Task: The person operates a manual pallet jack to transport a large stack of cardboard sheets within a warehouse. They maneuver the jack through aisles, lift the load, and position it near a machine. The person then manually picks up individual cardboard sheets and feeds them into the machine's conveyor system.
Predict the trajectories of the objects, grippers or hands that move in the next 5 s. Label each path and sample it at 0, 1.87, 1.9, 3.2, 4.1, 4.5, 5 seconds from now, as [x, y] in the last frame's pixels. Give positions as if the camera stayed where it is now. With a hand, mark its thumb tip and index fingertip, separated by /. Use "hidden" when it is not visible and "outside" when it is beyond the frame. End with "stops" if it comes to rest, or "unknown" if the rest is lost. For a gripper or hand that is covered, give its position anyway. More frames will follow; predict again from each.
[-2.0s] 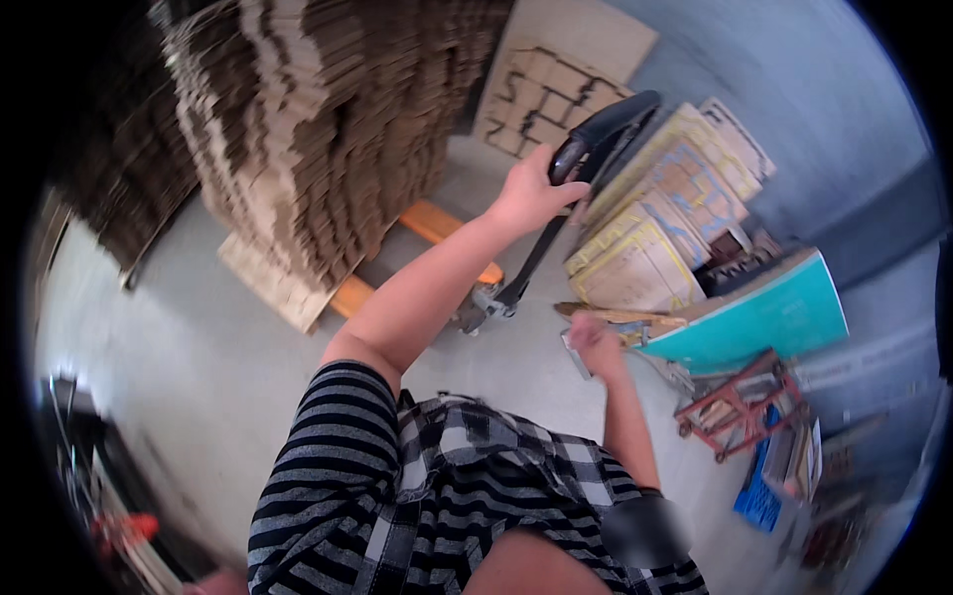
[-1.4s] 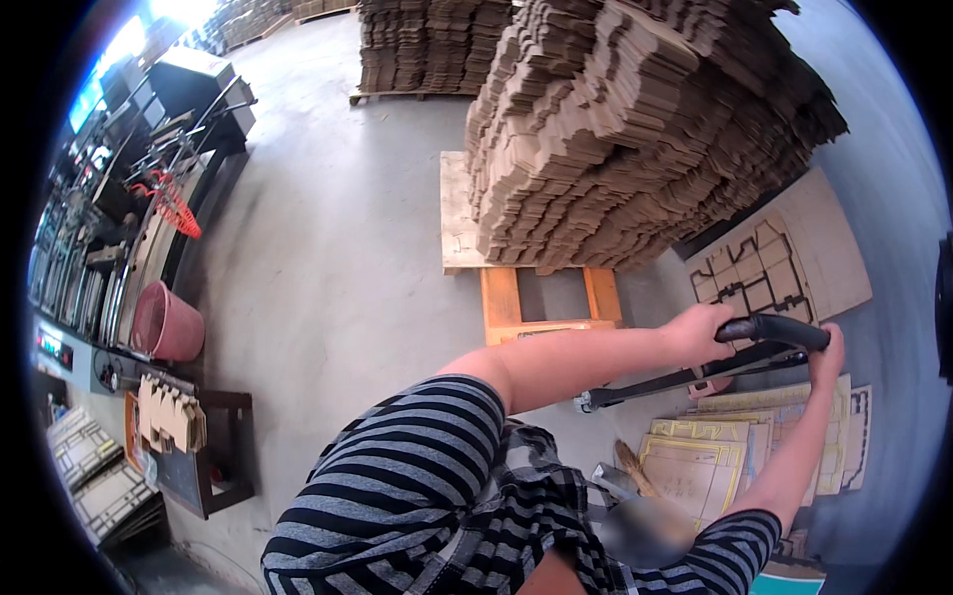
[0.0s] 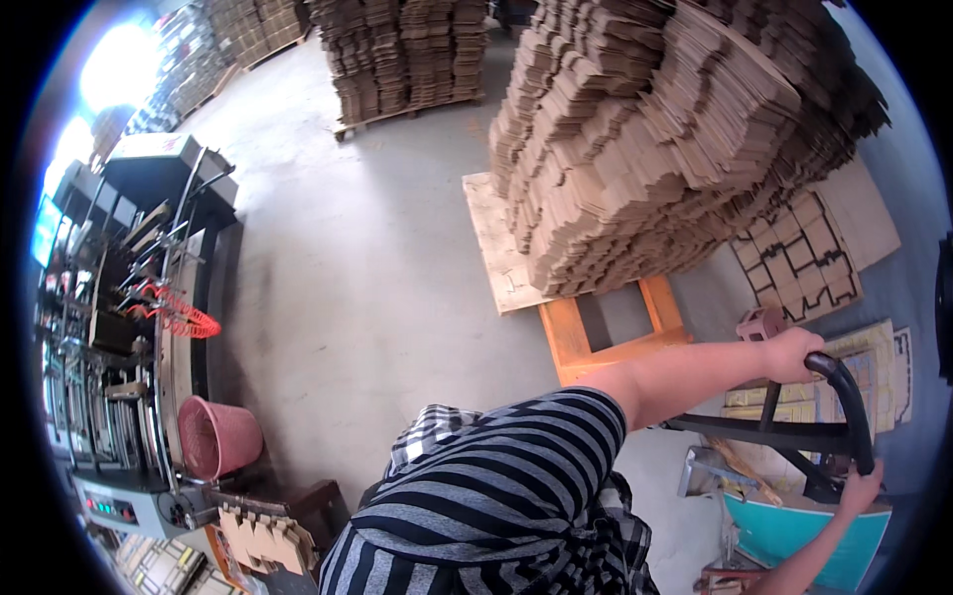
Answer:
orange pallet jack with black handle: [625, 351] [570, 311] [571, 309] [430, 275] [291, 310] [375, 384] [404, 451]
tall stack of cardboard sheets on a wooden pallet: [640, 156] [558, 131] [557, 130] [505, 89] [341, 138] [420, 179] [526, 247]
left hand: [806, 381]/[812, 364] [535, 366]/[540, 355] [532, 363]/[537, 352] [397, 286]/[397, 279] [261, 318]/[255, 297] [279, 407]/[281, 389] [311, 527]/[304, 505]
right hand: [860, 466]/[874, 463] [514, 534]/[535, 545] [509, 533]/[530, 544] [304, 426]/[309, 440] [214, 513]/[219, 508] outside [691, 576]/[692, 583]

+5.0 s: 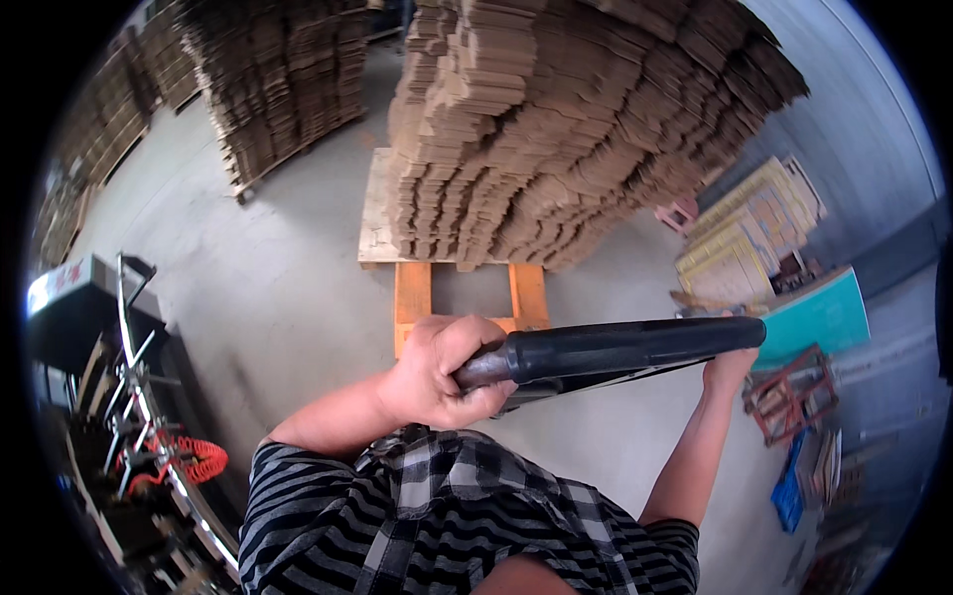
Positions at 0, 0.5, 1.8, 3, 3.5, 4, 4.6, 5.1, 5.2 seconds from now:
orange pallet jack with black handle: [509, 324] [466, 342] [457, 426] [331, 248] [322, 176] [368, 148] [493, 151] [544, 188] [553, 191]
tall stack of cardboard sheets on a wooden pallet: [551, 134] [564, 123] [596, 245] [477, 61] [453, 27] [498, 25] [604, 64] [645, 95] [657, 104]
left hand: [510, 388]/[502, 355] [565, 411]/[560, 386] [479, 435]/[463, 420] [252, 156]/[249, 152] [327, 87]/[326, 85] [416, 53]/[411, 55] [462, 55]/[458, 57] [443, 87]/[433, 91] [433, 87]/[424, 92]
right hand: [729, 319]/[734, 324] [729, 273]/[734, 275] [608, 210]/[601, 202] [478, 144]/[485, 150] [494, 145]/[499, 156] [487, 132]/[494, 141] [570, 140]/[580, 144] [586, 111]/[591, 113] [579, 108]/[583, 109]

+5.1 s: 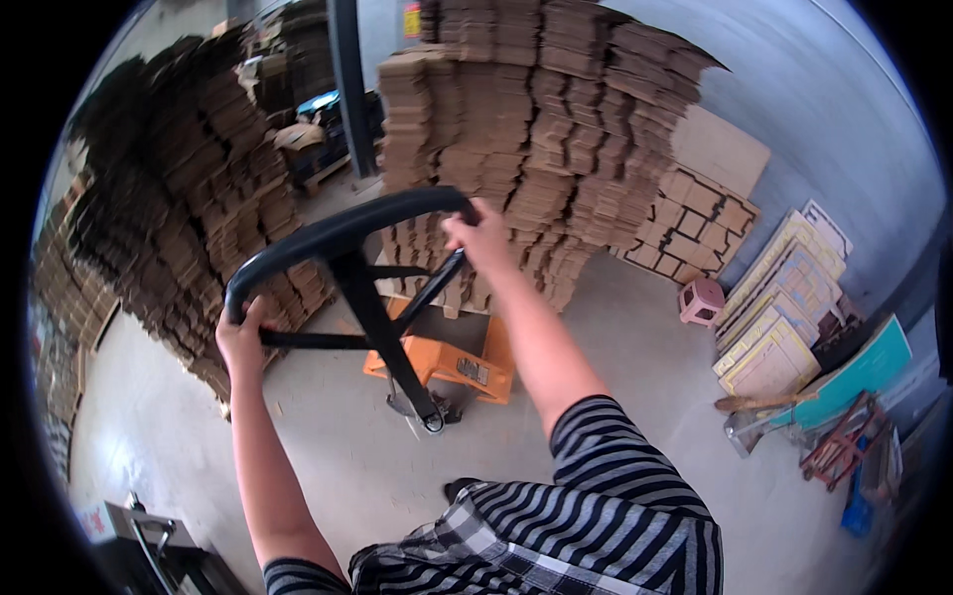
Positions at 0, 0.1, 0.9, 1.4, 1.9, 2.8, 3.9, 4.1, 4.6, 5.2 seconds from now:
orange pallet jack with black handle: [435, 361] [454, 354] [538, 374] [558, 437] [598, 519] outside outside outside outside outside
tall stack of cardboard sheets on a wooden pallet: [529, 149] [558, 149] [608, 160] [639, 193] [683, 311] [780, 511] outside [825, 588] [847, 563] [843, 381]
left hand: [266, 288]/[260, 296] [259, 291]/[254, 299] [378, 449]/[377, 460] [431, 516]/[420, 514] [519, 593]/outside outside outside outside unknown
right hand: [458, 218]/[467, 216] [446, 219]/[454, 216] [516, 259]/[521, 254] [594, 318]/[596, 304] [687, 379]/[689, 372] [775, 487]/[783, 481] [786, 560]/[792, 553] [777, 565]/[785, 560] [763, 574]/[772, 569] outside

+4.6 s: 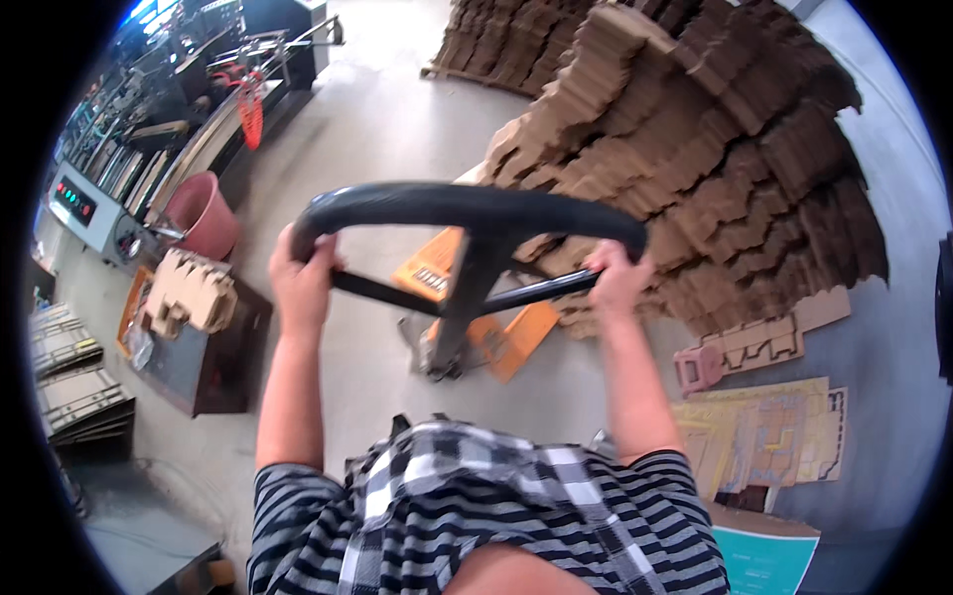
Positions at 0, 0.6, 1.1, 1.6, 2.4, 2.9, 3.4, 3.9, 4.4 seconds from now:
orange pallet jack with black handle: [469, 305] [537, 274] [523, 240] [461, 191] [433, 119] [429, 98] [433, 74] [449, 58] [459, 46]
tall stack of cardboard sheets on a wooden pallet: [685, 171] [735, 175] [717, 161] [674, 125] [625, 83] [632, 74] [609, 55] [604, 44] [594, 36]
left hand: [326, 232]/[319, 228] [337, 266]/[335, 272] [336, 177]/[334, 184] [346, 100]/[340, 111] [330, 40]/[323, 46] [350, 28]/[344, 32] [362, 15]/[357, 18] [394, 1]/[390, 5] [443, 2]/[437, 4]
right hand: [598, 239]/[609, 235] [534, 138]/[538, 136] [534, 108]/[538, 106] [527, 81]/[531, 83] [500, 42]/[503, 46] [503, 38]/[504, 40] [500, 32]/[503, 35] [507, 34]/[510, 34] [524, 39]/[528, 40]

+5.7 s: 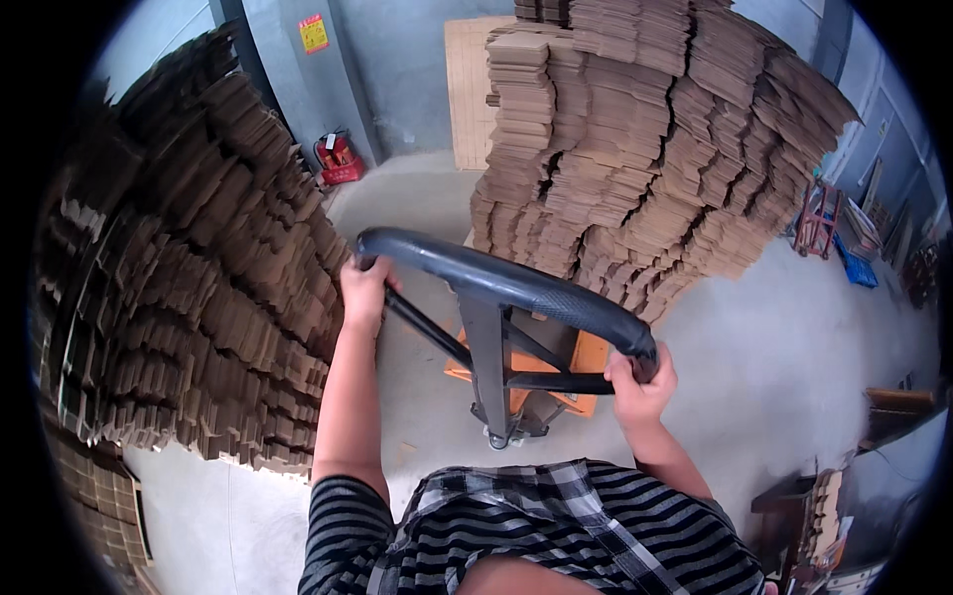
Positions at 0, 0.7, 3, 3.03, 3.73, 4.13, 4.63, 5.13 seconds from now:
orange pallet jack with black handle: [514, 369] [520, 332] [591, 336] [586, 336] [361, 367] [382, 455] [505, 564] outside
tall stack of cardboard sheets on a wooden pallet: [640, 156] [621, 185] [569, 205] [565, 201] [572, 128] stops
left hand: [386, 256]/[388, 264] [498, 196]/[498, 205] [571, 225]/[560, 222] [565, 226]/[554, 224] [378, 413]/[370, 396] [375, 497]/[360, 495] [449, 569]/[441, 577] outside
right hand: [610, 358]/[624, 351] [562, 383]/[586, 377] [751, 243]/[759, 226] [753, 249]/[762, 230] [610, 547]/[609, 528] [607, 574]/[596, 571] [678, 570]/[666, 580] outside

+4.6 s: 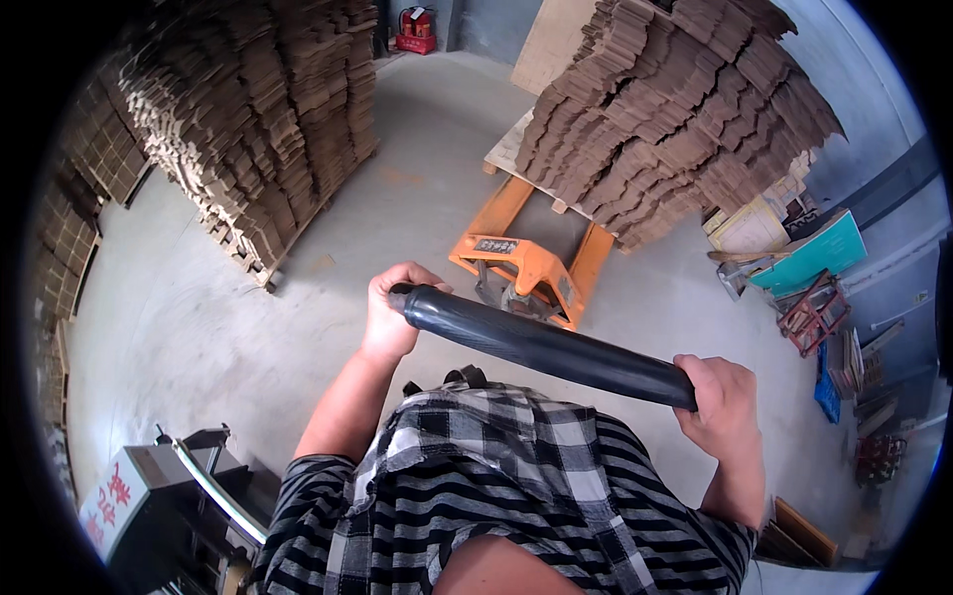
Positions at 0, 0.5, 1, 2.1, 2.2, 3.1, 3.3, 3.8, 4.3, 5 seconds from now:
orange pallet jack with black handle: [529, 263] [571, 404] [636, 395] [584, 511] [582, 513] [713, 476] [649, 446] [656, 442] [649, 426] [691, 393]
left hand: [448, 289]/[432, 296] [423, 397]/[419, 408] [366, 432]/[371, 436] [550, 516]/[535, 509] [551, 521]/[534, 514] [518, 555]/[474, 562] [520, 523]/[485, 512] [535, 499]/[505, 484] [552, 431]/[502, 391] [495, 515]/[473, 501]
right hand: [681, 394]/[681, 361] [691, 495]/[689, 470] [632, 501]/[626, 506] [619, 520]/[613, 517] [616, 523]/[608, 518] [680, 561]/[648, 573] [654, 587]/[644, 572] [654, 548]/[649, 538] [687, 439]/[687, 429] [638, 452]/[636, 435]

